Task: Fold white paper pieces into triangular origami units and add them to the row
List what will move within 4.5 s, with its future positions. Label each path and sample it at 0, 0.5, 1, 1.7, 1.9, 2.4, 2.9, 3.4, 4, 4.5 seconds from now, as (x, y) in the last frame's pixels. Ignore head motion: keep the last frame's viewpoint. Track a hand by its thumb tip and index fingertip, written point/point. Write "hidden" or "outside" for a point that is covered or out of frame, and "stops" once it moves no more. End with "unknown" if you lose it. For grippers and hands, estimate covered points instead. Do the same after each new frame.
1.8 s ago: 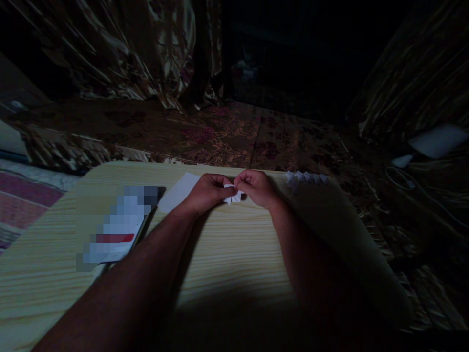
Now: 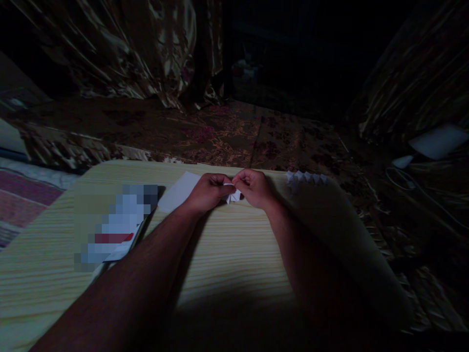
folded white origami paper: (233, 193) (232, 186) (233, 189) (232, 184) (230, 180) (229, 176) stops
left hand: (237, 189)/(233, 190) (235, 182)/(231, 186) (237, 185)/(234, 188) (239, 189)/(235, 186) (236, 186)/(233, 183) stops

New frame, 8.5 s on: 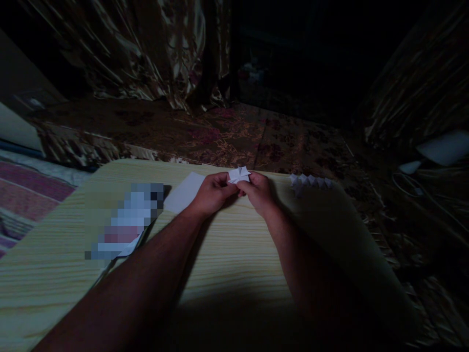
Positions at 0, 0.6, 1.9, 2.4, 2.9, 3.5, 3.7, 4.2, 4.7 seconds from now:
left hand: (242, 188)/(241, 187) (243, 189)/(241, 187) (238, 183)/(230, 188) (236, 181)/(232, 184) (235, 180)/(231, 182) (233, 180)/(231, 173) (232, 180)/(230, 173) (233, 180)/(230, 175) (234, 180)/(231, 178)

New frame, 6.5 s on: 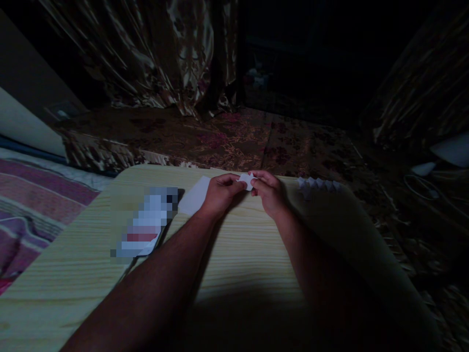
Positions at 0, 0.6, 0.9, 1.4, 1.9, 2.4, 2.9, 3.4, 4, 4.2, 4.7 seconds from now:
right hand: (252, 180)/(250, 174) (250, 184)/(251, 182) (250, 185)/(251, 183) (250, 185)/(250, 183) (252, 185)/(251, 184) (250, 184)/(251, 177) (250, 184)/(250, 181) stops

